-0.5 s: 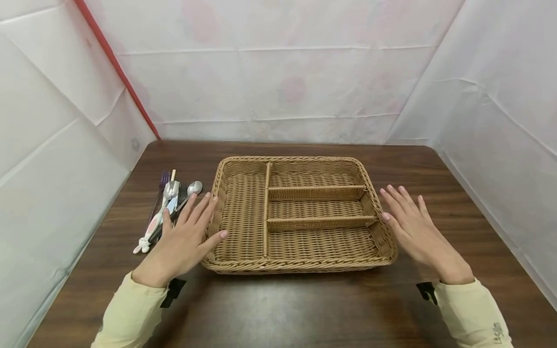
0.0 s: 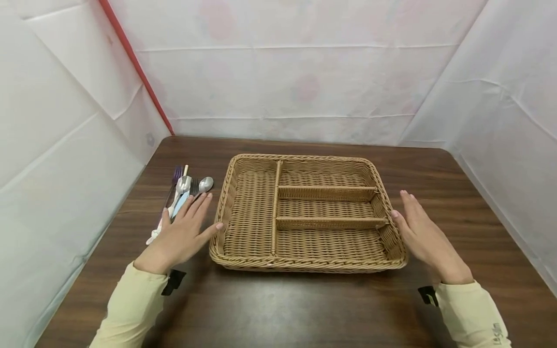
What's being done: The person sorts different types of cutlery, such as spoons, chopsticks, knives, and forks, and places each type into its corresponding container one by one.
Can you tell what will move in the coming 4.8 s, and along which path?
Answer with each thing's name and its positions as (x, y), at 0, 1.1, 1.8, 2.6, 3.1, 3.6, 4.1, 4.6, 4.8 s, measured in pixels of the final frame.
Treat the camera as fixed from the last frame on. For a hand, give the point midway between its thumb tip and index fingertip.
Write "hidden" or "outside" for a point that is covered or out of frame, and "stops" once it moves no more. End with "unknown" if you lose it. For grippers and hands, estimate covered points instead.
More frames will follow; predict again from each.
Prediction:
black-handled metal spoon: (193, 199) (193, 199) (190, 202) (192, 187) (214, 185) (241, 190) (274, 202) (304, 214) (315, 219)
left hand: (208, 209) (165, 218) (169, 216) (171, 200) (191, 195) (217, 196) (248, 206) (281, 219) (289, 223)

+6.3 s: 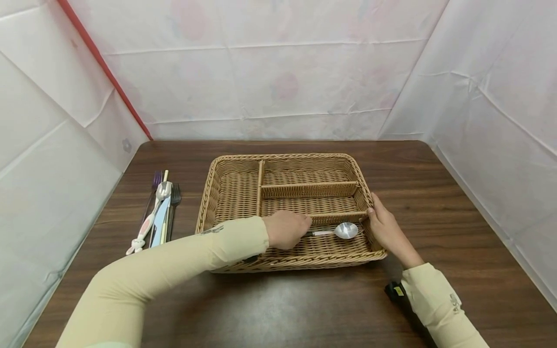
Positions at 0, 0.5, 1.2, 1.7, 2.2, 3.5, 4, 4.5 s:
left hand: (297, 229) (299, 232) (296, 241) (294, 240) (289, 231) (160, 223) (158, 223) (166, 226)

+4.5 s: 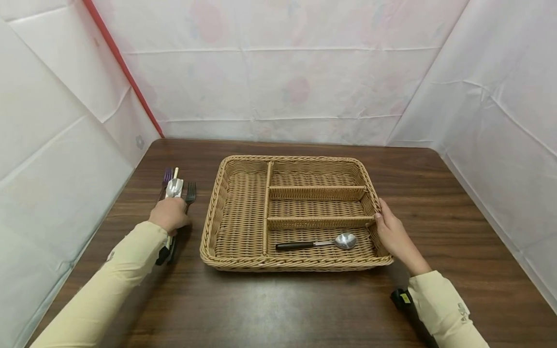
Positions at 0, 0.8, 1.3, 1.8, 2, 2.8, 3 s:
black fork: (185, 212) (190, 208) (189, 198) (197, 180) (201, 174) (236, 162) (247, 160)
left hand: (175, 222) (177, 218) (179, 204) (183, 187) (185, 179) (221, 163) (232, 163)

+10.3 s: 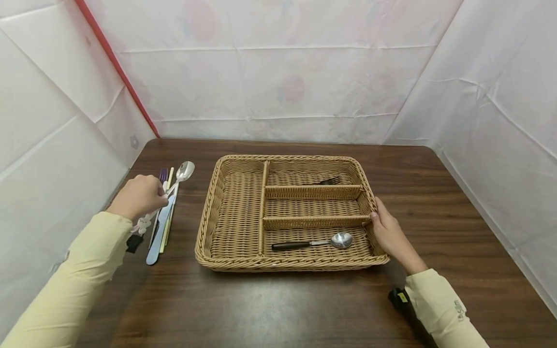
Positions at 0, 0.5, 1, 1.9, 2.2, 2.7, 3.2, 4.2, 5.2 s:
spoon with white and pink bunny handle: (163, 199) (193, 189) (231, 195) (270, 210) (285, 214) (309, 231) (312, 240) (313, 247) (314, 252)
left hand: (152, 203) (184, 194) (215, 199) (258, 215) (272, 220) (296, 233) (300, 242) (301, 243) (304, 248)

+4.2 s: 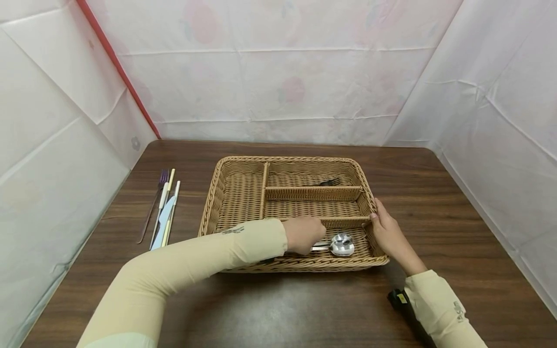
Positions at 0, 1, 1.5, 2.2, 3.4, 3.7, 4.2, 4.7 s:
left hand: (301, 244) (304, 249) (294, 237) (247, 202) (153, 196) (153, 202) (154, 213) (157, 214)

